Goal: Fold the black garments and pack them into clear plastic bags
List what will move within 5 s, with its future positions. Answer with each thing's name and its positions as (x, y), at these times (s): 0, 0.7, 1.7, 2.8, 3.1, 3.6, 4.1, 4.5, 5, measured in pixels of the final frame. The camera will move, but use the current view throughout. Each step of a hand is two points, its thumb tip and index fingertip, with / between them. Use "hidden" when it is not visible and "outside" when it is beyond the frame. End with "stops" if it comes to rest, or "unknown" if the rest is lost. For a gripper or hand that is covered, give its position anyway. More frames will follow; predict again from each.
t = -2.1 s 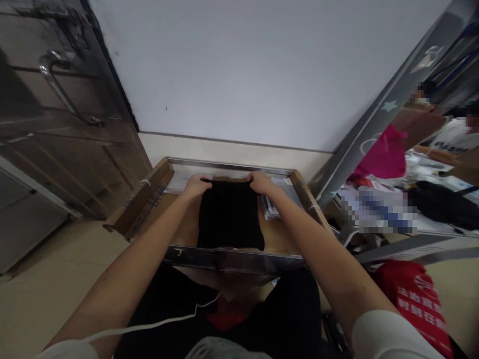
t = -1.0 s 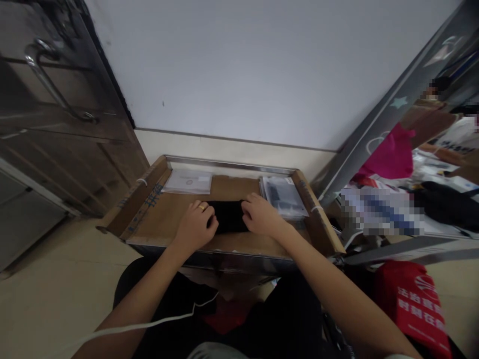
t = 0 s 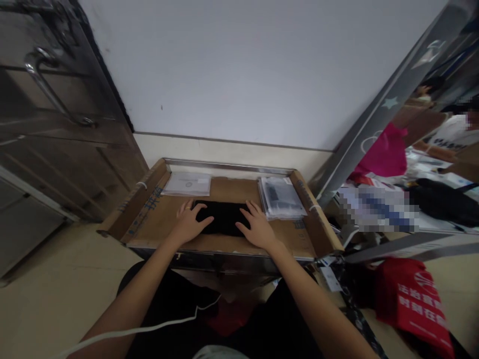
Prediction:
black garment: (223, 217) (219, 216) (233, 218) (239, 216) (240, 215) (238, 220) (241, 222) (247, 216) (243, 222)
clear plastic bag with logo: (187, 183) (187, 183) (187, 183) (187, 183) (191, 184) (209, 180) (230, 197) (230, 211) (230, 217)
left hand: (210, 217)/(206, 207) (200, 206)/(204, 194) (232, 208)/(229, 205) (215, 199)/(212, 195) (180, 193)/(183, 188) (200, 190)/(200, 189) (225, 202)/(224, 205) (231, 209)/(230, 210) (237, 213)/(235, 216)
right hand: (238, 222)/(239, 208) (237, 227)/(240, 208) (255, 223)/(248, 202) (249, 208)/(244, 207) (247, 216)/(245, 214) (245, 216)/(245, 211) (247, 218)/(250, 209) (252, 214)/(254, 207) (242, 215)/(240, 212)

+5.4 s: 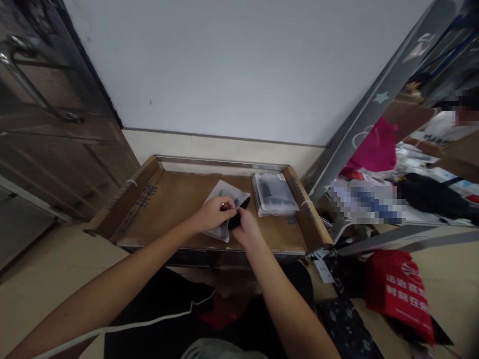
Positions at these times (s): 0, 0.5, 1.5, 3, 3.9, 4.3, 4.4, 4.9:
black garment: (234, 215) (230, 205) (218, 208) (224, 208) (220, 200) (211, 205) stops
clear plastic bag with logo: (225, 207) (225, 208) (219, 208) (223, 205) (219, 201) (211, 204) stops
left hand: (236, 212)/(234, 214) (227, 197)/(225, 199) (207, 211)/(213, 213) (210, 203)/(208, 204) (199, 186)/(198, 186) (208, 191)/(208, 194) (208, 192)/(209, 196) (194, 187)/(194, 190)

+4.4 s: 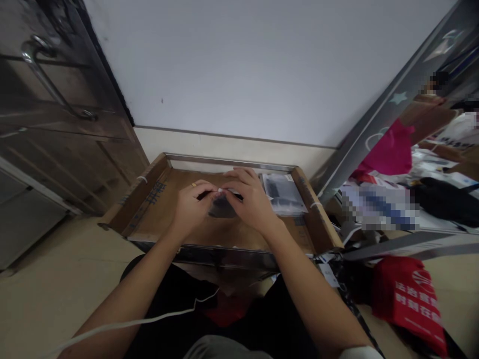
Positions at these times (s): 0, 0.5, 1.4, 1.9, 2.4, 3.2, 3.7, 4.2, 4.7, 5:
clear plastic bag with logo: (223, 203) (222, 204) (220, 209) (225, 209) (225, 209) (224, 202) (221, 210) (235, 217) (283, 193) (284, 192)
left hand: (219, 191)/(219, 195) (204, 186)/(204, 189) (204, 199)/(211, 199) (223, 208)/(229, 197) (222, 208)/(229, 196) (217, 199)/(223, 189) (192, 190)/(195, 186) (194, 191)/(197, 188) stops
right hand: (225, 190)/(218, 192) (237, 193)/(233, 197) (238, 209)/(233, 205) (227, 209)/(228, 197) (226, 209)/(229, 196) (231, 201)/(235, 190) (228, 206)/(233, 201) (244, 211)/(246, 205) (297, 193)/(299, 180) (264, 197)/(269, 182)

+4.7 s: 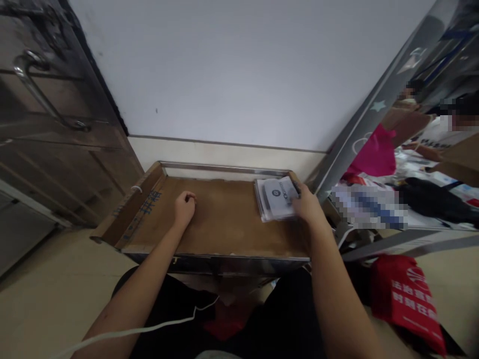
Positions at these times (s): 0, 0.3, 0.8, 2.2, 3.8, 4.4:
clear plastic bag with logo: (278, 197) (278, 197) (274, 193) (277, 192) (278, 194) (216, 192)
left hand: (191, 199)/(195, 197) (192, 199)/(196, 198) (193, 200)/(197, 198) (205, 206)/(210, 208) (266, 194)/(265, 190) (219, 201)/(222, 195)
right hand: (291, 197)/(293, 184) (259, 202)/(263, 187) (262, 197)/(262, 183) (242, 210)/(236, 212) (239, 214)/(235, 203) (238, 204)/(236, 193)

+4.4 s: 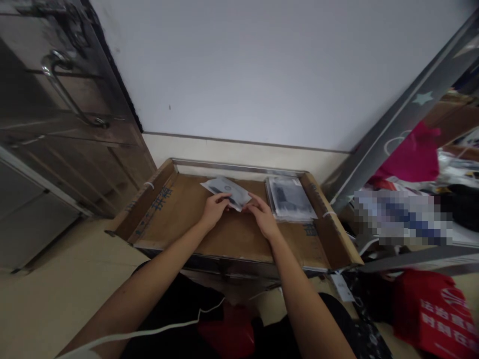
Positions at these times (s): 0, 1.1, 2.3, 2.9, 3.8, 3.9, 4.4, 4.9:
black garment: (227, 192) (225, 193) (234, 200) (234, 204) (232, 220) (230, 222) stops
clear plastic bag with logo: (227, 192) (224, 191) (231, 191) (233, 193) (228, 193) (227, 193) (201, 186) (194, 185)
left hand: (229, 201)/(232, 195) (240, 205)/(233, 195) (225, 204)/(233, 198) (227, 208)/(229, 207) (230, 227)/(234, 216) (231, 222)/(233, 218) (201, 195)/(202, 196) (208, 200)/(211, 196)
right hand: (249, 206)/(247, 194) (239, 204)/(239, 198) (248, 202)/(248, 196) (249, 200)/(248, 198) (252, 201)/(248, 199) (251, 201)/(246, 199) (235, 213)/(229, 207) (239, 211)/(232, 206)

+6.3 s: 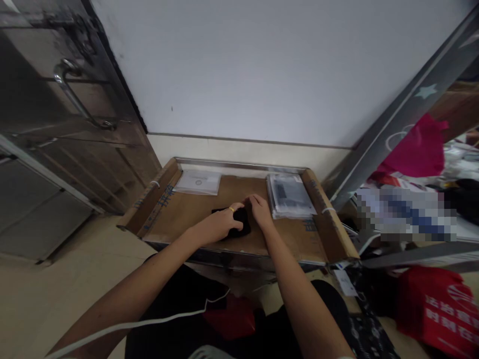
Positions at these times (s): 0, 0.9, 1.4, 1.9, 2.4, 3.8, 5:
black garment: (236, 222) (226, 219) (237, 228) (237, 231) (238, 226) (231, 224) (227, 223)
left hand: (230, 226)/(241, 232) (205, 204)/(198, 197) (212, 224)/(215, 222) (216, 243)/(214, 225) (214, 201)/(216, 201) (218, 202)/(220, 193) (197, 197)/(199, 201)
right hand: (251, 197)/(245, 201) (230, 249)/(236, 227) (265, 243)/(257, 232) (269, 245)/(262, 239) (269, 196)/(264, 197) (242, 203)/(241, 194) (237, 205)/(248, 191)

